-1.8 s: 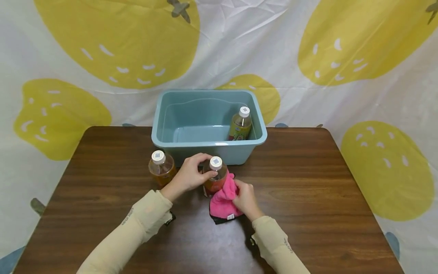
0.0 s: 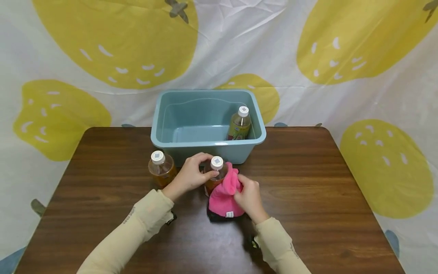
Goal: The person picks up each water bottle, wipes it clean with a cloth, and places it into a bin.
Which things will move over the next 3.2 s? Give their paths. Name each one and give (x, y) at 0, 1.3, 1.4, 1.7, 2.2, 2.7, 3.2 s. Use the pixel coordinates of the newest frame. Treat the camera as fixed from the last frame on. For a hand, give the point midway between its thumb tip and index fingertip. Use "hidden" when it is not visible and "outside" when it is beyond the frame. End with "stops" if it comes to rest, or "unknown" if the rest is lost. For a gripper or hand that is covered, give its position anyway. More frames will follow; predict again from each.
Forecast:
pink cleaning cloth: (226, 195) (224, 203) (224, 203) (225, 203) (232, 184) (232, 174) (229, 177)
right hand: (236, 182) (230, 188) (230, 188) (234, 188) (240, 173) (235, 162) (231, 166)

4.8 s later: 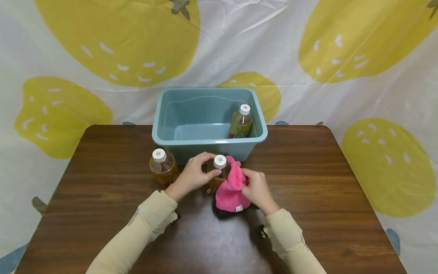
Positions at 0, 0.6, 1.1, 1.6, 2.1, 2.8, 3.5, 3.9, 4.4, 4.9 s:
pink cleaning cloth: (232, 189) (232, 179) (230, 201) (234, 185) (231, 179) (230, 201) (231, 180) (252, 181) (283, 190) (277, 196)
right hand: (242, 179) (234, 171) (238, 189) (240, 175) (234, 170) (235, 188) (238, 169) (258, 170) (287, 183) (275, 189)

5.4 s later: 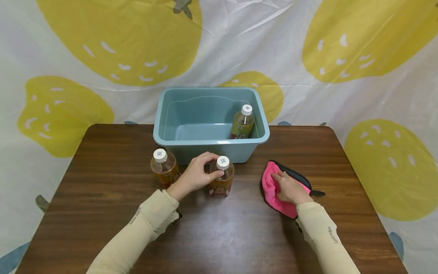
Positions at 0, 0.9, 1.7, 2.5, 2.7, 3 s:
tea bottle with white cap: (222, 177) (222, 177) (222, 177) (222, 177) (223, 177) (218, 161)
left hand: (226, 165) (225, 165) (226, 165) (226, 165) (227, 164) (222, 145)
right hand: (275, 182) (276, 160) (261, 141) stops

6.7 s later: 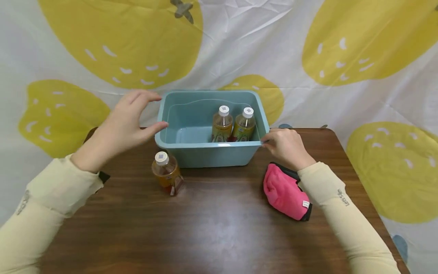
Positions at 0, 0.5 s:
left hand: (170, 114) (162, 156)

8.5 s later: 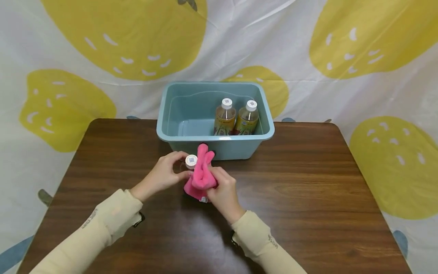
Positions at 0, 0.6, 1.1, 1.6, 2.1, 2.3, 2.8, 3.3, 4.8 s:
pink cleaning cloth: (201, 174) (204, 192) (198, 173) (202, 179) (205, 191) (205, 191) (209, 190) (209, 174) (206, 191)
right hand: (208, 172) (212, 188) (206, 169) (208, 177) (214, 189) (213, 188) (215, 183) (214, 169) (215, 188)

